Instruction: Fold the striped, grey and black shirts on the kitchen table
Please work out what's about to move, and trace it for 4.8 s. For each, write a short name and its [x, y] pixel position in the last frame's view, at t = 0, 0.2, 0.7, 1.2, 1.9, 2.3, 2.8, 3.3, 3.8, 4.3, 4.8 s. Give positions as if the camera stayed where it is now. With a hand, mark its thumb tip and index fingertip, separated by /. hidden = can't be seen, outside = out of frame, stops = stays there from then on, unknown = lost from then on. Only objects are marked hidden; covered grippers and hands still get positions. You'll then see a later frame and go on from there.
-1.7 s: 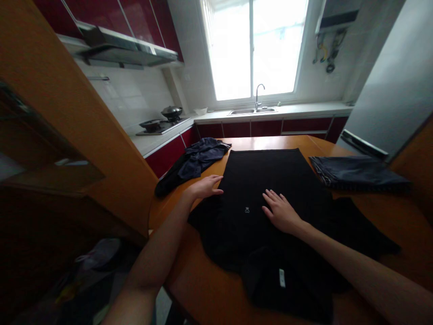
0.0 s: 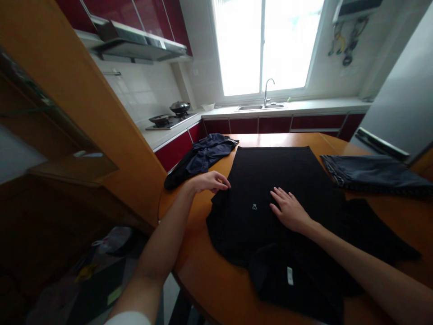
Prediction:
left hand: [230, 190]/[229, 189] [241, 184]/[237, 189] [240, 180]/[240, 176] [229, 188]/[229, 187] [230, 190]/[227, 190] [230, 190]/[226, 191] [233, 187]/[225, 189] [231, 173]/[234, 176] [252, 189]/[251, 179] [230, 180]/[231, 177] [225, 181]/[227, 180]
right hand: [270, 204]/[270, 192] [271, 204]/[270, 192] [271, 204]/[270, 192] [260, 215]/[250, 207] [252, 213]/[247, 208] [255, 210]/[251, 211] [255, 210]/[255, 213] [256, 204]/[253, 204] [250, 215]/[244, 207] [250, 214]/[243, 208] [248, 219]/[241, 212]

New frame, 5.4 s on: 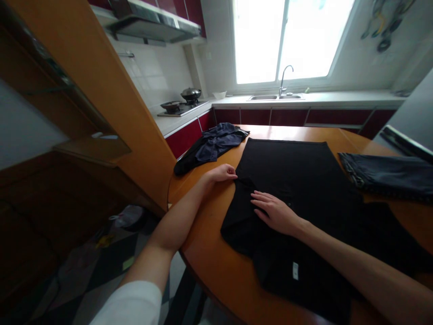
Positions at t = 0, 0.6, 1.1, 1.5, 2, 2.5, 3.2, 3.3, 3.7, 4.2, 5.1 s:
left hand: [240, 178]/[234, 179] [259, 185]/[264, 176] [261, 185]/[263, 175] [261, 184]/[263, 174] [241, 161]/[246, 157] [255, 178]/[259, 168] [260, 185]/[266, 177] [260, 183]/[264, 175] [232, 155]/[236, 149] [259, 181]/[260, 170] [242, 207]/[252, 194]
right hand: [256, 210]/[247, 203] [255, 210]/[247, 203] [234, 243]/[224, 214] [218, 287]/[210, 234] [232, 226]/[225, 204] [239, 244]/[228, 213] [243, 220]/[233, 208] [243, 221]/[233, 211] [251, 200]/[240, 191] [257, 201]/[252, 186] [258, 200]/[253, 187]

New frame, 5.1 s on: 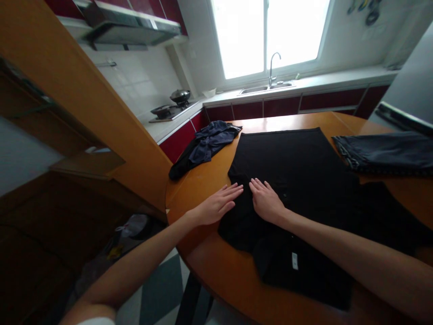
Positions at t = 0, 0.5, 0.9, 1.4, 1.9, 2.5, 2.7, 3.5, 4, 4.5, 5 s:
left hand: [237, 205]/[246, 190] [248, 179]/[255, 169] [266, 189]/[267, 177] [252, 172]/[250, 162] [267, 192]/[267, 173] [266, 192]/[267, 176] [266, 191]/[266, 177] [292, 184]/[295, 184] [314, 206]/[320, 209] [346, 195]/[359, 199] [355, 176]/[342, 178]
right hand: [254, 196]/[248, 183] [255, 192]/[247, 185] [322, 165]/[309, 162] [411, 207]/[411, 206] [385, 210]/[397, 208] [348, 188]/[338, 180] [322, 181]/[315, 175] [339, 173]/[334, 172] [341, 174]/[336, 172] [350, 167]/[342, 166] [359, 202]/[350, 183]

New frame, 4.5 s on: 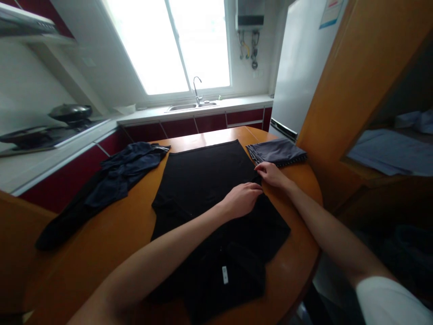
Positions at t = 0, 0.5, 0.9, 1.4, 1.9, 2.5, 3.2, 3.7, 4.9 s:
left hand: [256, 195]/[265, 194] [263, 175]/[257, 179] [259, 167]/[258, 172] [259, 174]/[258, 174] [273, 202]/[274, 187] [185, 186]/[191, 177] [188, 208]/[185, 195] [198, 215]/[193, 197] [198, 214]/[191, 198]
right hand: [259, 170]/[254, 170] [265, 196]/[259, 183] [264, 225]/[259, 202] [276, 234]/[268, 217] [280, 225]/[270, 206] [279, 198]/[273, 181] [243, 187]/[246, 174] [236, 204]/[240, 183] [246, 185]/[253, 171]

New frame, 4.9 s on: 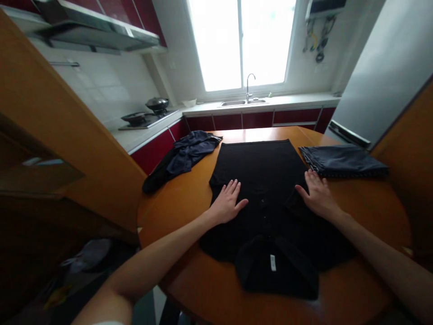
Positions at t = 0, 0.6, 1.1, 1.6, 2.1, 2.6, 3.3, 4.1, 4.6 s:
left hand: [249, 199]/[241, 183] [242, 195]/[233, 181] [242, 195]/[233, 182] [232, 187]/[225, 175] [241, 194]/[234, 180] [246, 202]/[239, 183] [248, 205]/[248, 188] [260, 243]/[263, 228] [257, 243]/[258, 238]
right hand: [298, 185]/[307, 173] [283, 197]/[288, 181] [295, 185]/[306, 177] [299, 184]/[309, 176] [291, 189]/[296, 176] [283, 203]/[282, 187] [288, 196]/[288, 183] [295, 189]/[290, 182] [294, 191]/[291, 185]

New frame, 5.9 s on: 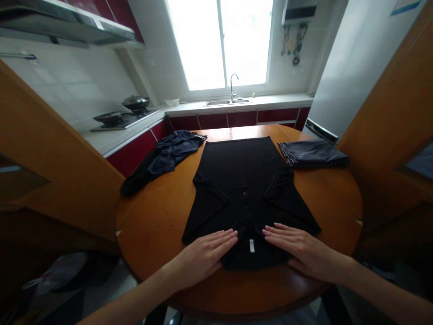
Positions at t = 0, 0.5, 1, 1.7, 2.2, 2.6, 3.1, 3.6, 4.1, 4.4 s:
left hand: [220, 259]/[243, 240] [229, 239]/[233, 236] [228, 219]/[231, 209] [246, 253]/[249, 218] [246, 252]/[249, 218] [215, 217]/[219, 211] [241, 247]/[247, 216] [228, 250]/[232, 218] [216, 236]/[233, 222] [211, 233]/[234, 222]
right hand: [286, 257]/[262, 240] [272, 231]/[270, 232] [269, 216]/[268, 209] [260, 242]/[250, 214] [290, 231]/[278, 210] [304, 208]/[297, 203] [260, 235]/[245, 216] [277, 233]/[263, 213] [292, 229]/[267, 219] [292, 228]/[266, 219]

